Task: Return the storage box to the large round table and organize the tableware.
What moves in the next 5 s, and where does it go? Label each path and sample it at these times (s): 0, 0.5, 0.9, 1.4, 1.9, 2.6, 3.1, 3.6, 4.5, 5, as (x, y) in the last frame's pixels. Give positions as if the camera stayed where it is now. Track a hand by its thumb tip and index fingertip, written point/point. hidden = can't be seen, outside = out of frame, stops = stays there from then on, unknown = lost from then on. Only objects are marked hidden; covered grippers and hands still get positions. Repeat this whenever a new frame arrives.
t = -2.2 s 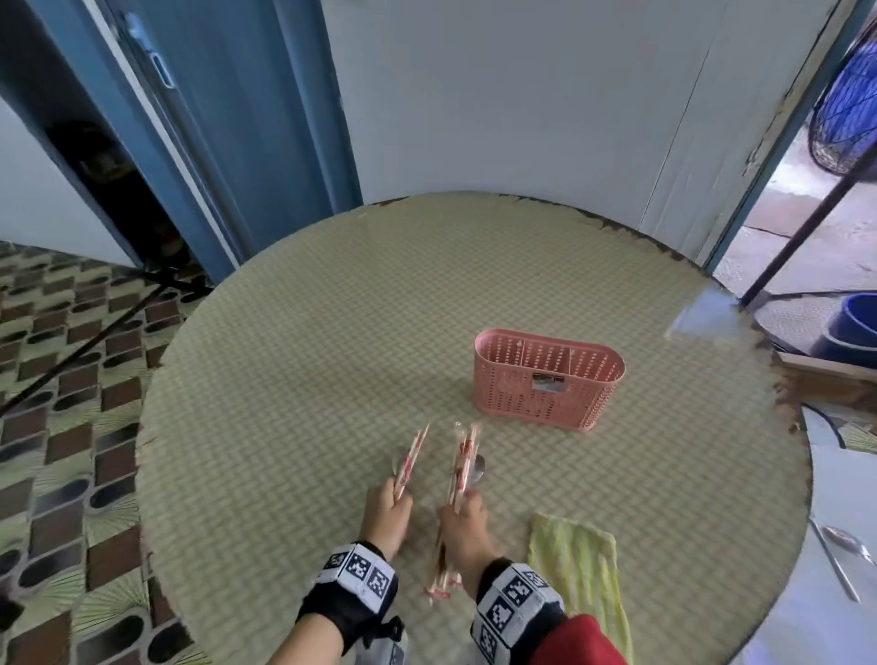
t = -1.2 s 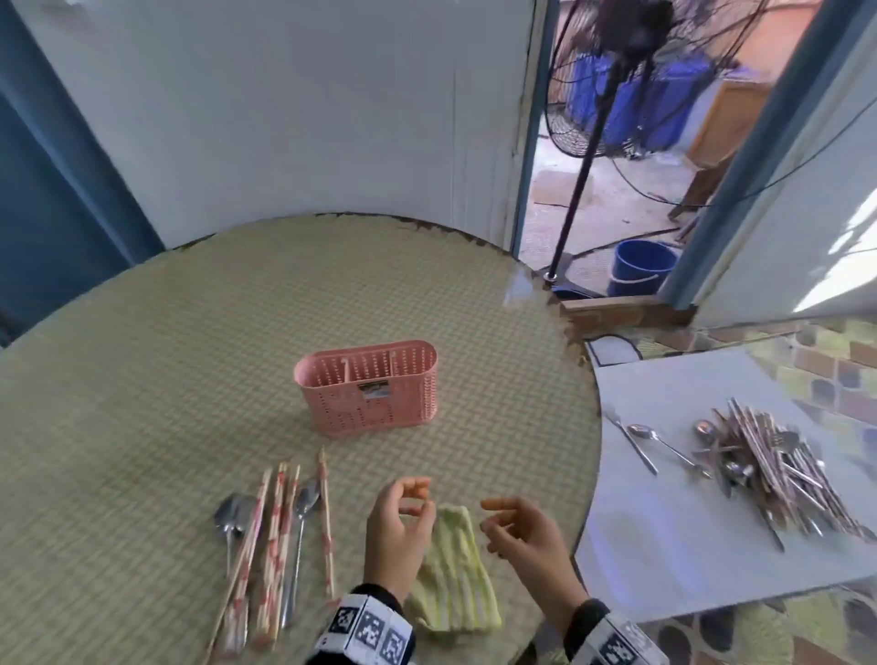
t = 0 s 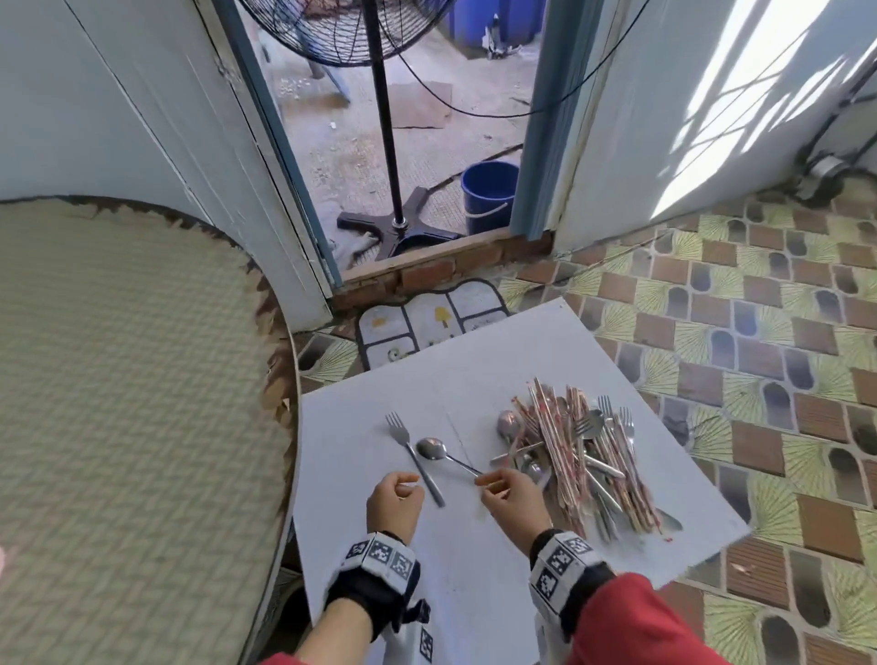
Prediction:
fork bunched with wrapped chopsticks: (414, 458) (413, 456) (413, 447) (488, 429) (520, 445) (551, 452) (532, 448) hidden hidden hidden
spoon bunched with wrapped chopsticks: (458, 462) (455, 461) (508, 396) (566, 435) (631, 462) (599, 449) (626, 458) hidden hidden hidden
left hand: (418, 494)/(422, 484) (418, 451)/(407, 452) (421, 459)/(424, 467) (491, 438)/(491, 433) (534, 450)/(521, 454) (563, 450)/(563, 464) (543, 447)/(534, 461) unknown
right hand: (484, 494)/(475, 489) (470, 457)/(466, 451) (509, 408)/(506, 398) (560, 447)/(564, 446) (622, 479)/(621, 460) (581, 457)/(598, 460) (617, 475)/(613, 459) unknown

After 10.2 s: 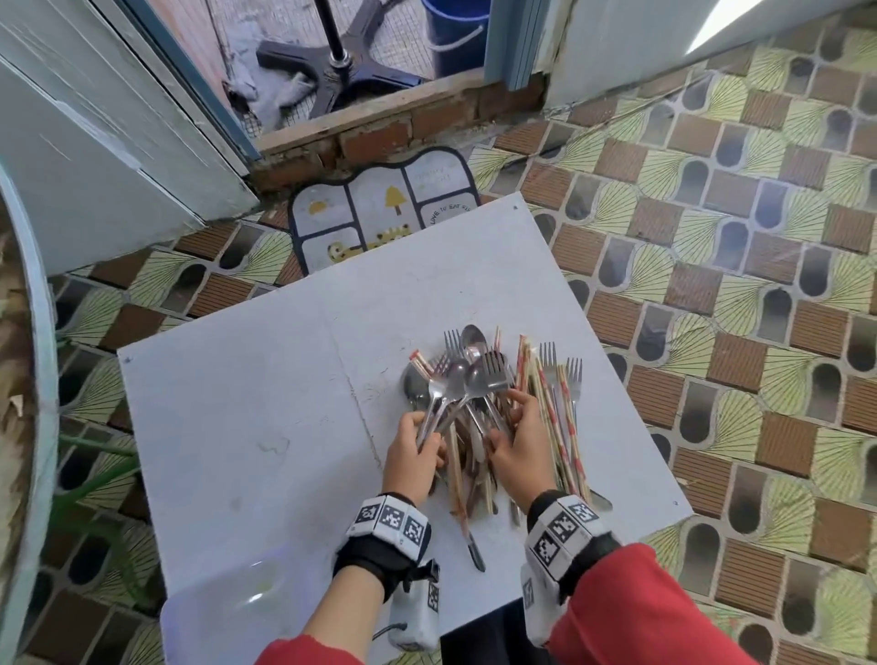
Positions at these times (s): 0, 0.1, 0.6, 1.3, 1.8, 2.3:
bunch of metal spoons and forks: (433, 411) (436, 410) (438, 412) (502, 396) (521, 393) (513, 396)
bunch of forks and chopsticks: (496, 409) (499, 410) (539, 420) (567, 425) (604, 420) (581, 426)
left hand: (433, 430)/(435, 420) (436, 427)/(438, 413) (430, 440)/(434, 421) (532, 421)/(493, 397) (530, 423)/(501, 378) (525, 430)/(498, 400)
right hand: (495, 430)/(500, 392) (499, 436)/(505, 394) (543, 461)/(537, 400) (547, 434)/(560, 438) (604, 469)/(604, 428) (591, 457)/(584, 442)

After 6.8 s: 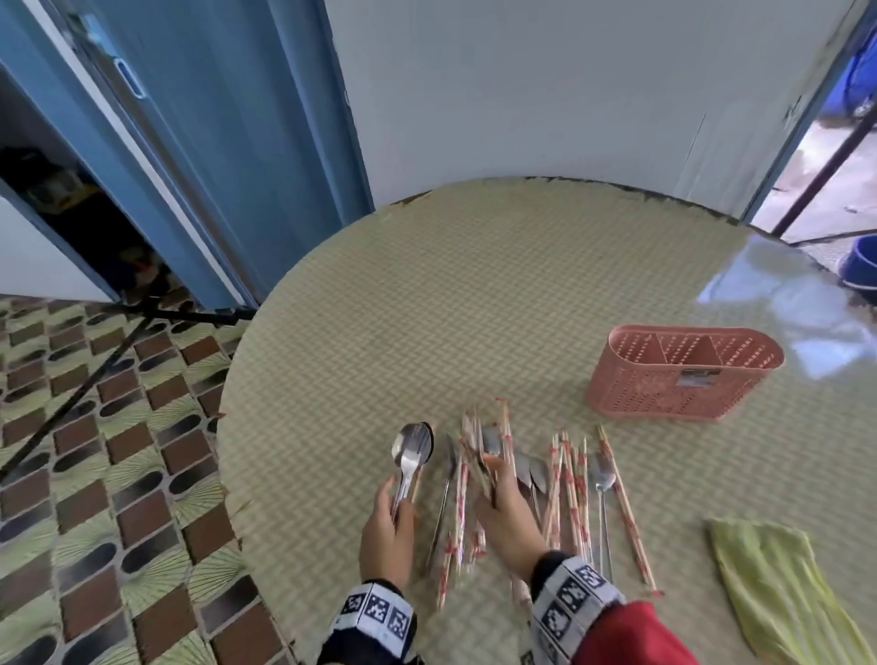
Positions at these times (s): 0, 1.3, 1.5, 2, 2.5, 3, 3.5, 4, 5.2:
bunch of metal spoons and forks: (407, 476) (431, 483) stops
bunch of forks and chopsticks: (489, 473) (488, 492) stops

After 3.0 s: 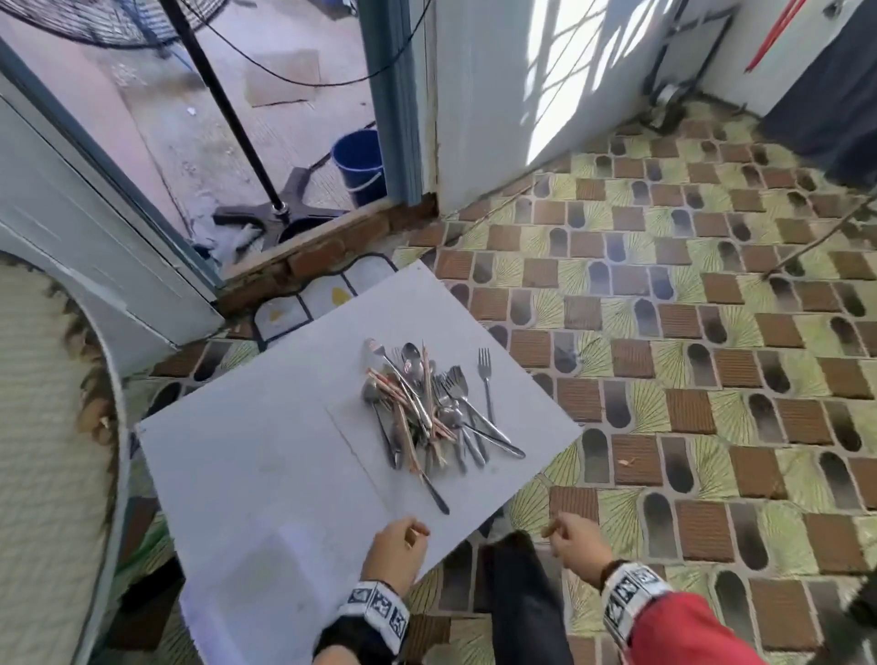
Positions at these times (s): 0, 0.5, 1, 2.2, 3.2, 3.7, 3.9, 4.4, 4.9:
small bunch of spoons and chopsticks: (456, 428) (461, 409) (456, 397) (401, 401) (392, 428) (349, 466) hidden hidden hidden
small bunch of metal forks: (488, 389) (487, 389) (485, 389) (472, 404) (475, 414) (472, 412) hidden hidden hidden
left hand: (422, 540)/(433, 542) (474, 414)/(473, 427) (463, 413)/(452, 405) (408, 415)/(400, 402) (399, 426)/(395, 429) (355, 472)/(363, 483) unknown
right hand: (555, 535)/(542, 540) (486, 409)/(484, 405) (487, 399)/(485, 391) (469, 413)/(471, 403) (475, 421)/(470, 417) (472, 422)/(470, 423) unknown

